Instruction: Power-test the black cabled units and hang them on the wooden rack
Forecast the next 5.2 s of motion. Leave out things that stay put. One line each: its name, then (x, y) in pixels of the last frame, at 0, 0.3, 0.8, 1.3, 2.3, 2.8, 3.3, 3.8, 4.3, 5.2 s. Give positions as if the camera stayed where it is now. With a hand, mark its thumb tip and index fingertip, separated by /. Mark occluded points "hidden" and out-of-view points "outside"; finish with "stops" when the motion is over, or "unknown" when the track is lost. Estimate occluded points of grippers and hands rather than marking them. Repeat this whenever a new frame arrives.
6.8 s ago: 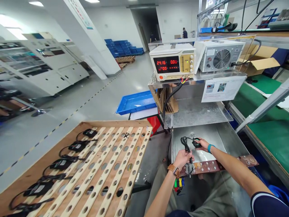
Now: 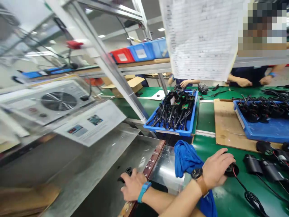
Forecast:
black cylindrical pump unit with cable: (229, 169) outside outside outside (106, 204) (112, 199) (110, 199) (110, 199) (100, 203) (105, 198)
black plastic pump head cover: (127, 174) (114, 186) outside hidden hidden hidden hidden hidden hidden hidden
left hand: (230, 173)/(239, 162) outside/(123, 205) outside outside outside (106, 213)/outside (105, 215)/outside (106, 216)/outside (108, 213)/outside (96, 211)/(90, 205)

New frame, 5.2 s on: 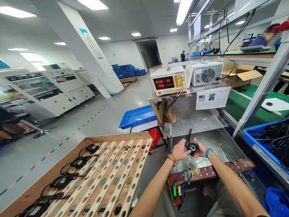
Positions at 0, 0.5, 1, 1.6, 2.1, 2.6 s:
black cylindrical pump unit with cable: (192, 148) (194, 146) (193, 142) (192, 139) (191, 140) (187, 136)
black plastic pump head cover: hidden hidden (196, 142) (196, 139) (200, 138) (204, 136)
left hand: (189, 151)/(189, 144) (198, 158)/(194, 145) (195, 140)/(187, 141) (194, 137)/(189, 140) (193, 137)/(189, 140) (191, 139)/(186, 136)
right hand: (195, 138)/(190, 148) (193, 140)/(189, 147) (198, 135)/(192, 138) (199, 134)/(195, 135) unknown

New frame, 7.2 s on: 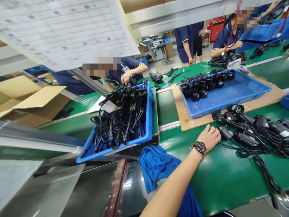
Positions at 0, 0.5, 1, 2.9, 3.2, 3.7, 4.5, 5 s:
black cylindrical pump unit with cable: (214, 136) (187, 159) hidden outside outside outside outside outside
left hand: (219, 137)/(219, 135) (187, 165)/(187, 154) unknown

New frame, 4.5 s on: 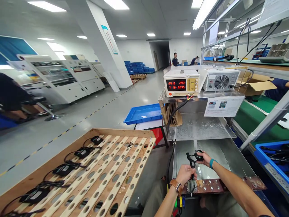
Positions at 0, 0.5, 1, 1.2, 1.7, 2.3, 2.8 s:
left hand: (198, 167)/(195, 173) (198, 167)/(195, 172) (198, 167)/(195, 172) (199, 167)/(196, 172) (198, 167)/(195, 173) (192, 154)/(192, 155) (203, 162)/(198, 147)
right hand: (196, 151)/(197, 151) (197, 152)/(198, 152) (196, 153)/(197, 152) (196, 153)/(198, 152) (196, 152)/(197, 152) (200, 145)/(198, 149) (202, 149)/(196, 152)

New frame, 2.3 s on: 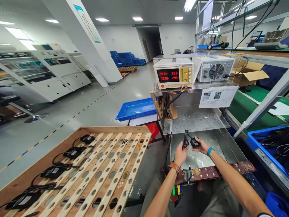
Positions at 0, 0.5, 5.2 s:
left hand: (187, 146)/(188, 147) (199, 153)/(194, 139) unknown
right hand: (195, 137)/(193, 141) (198, 140)/(191, 143) (211, 156)/(211, 151)

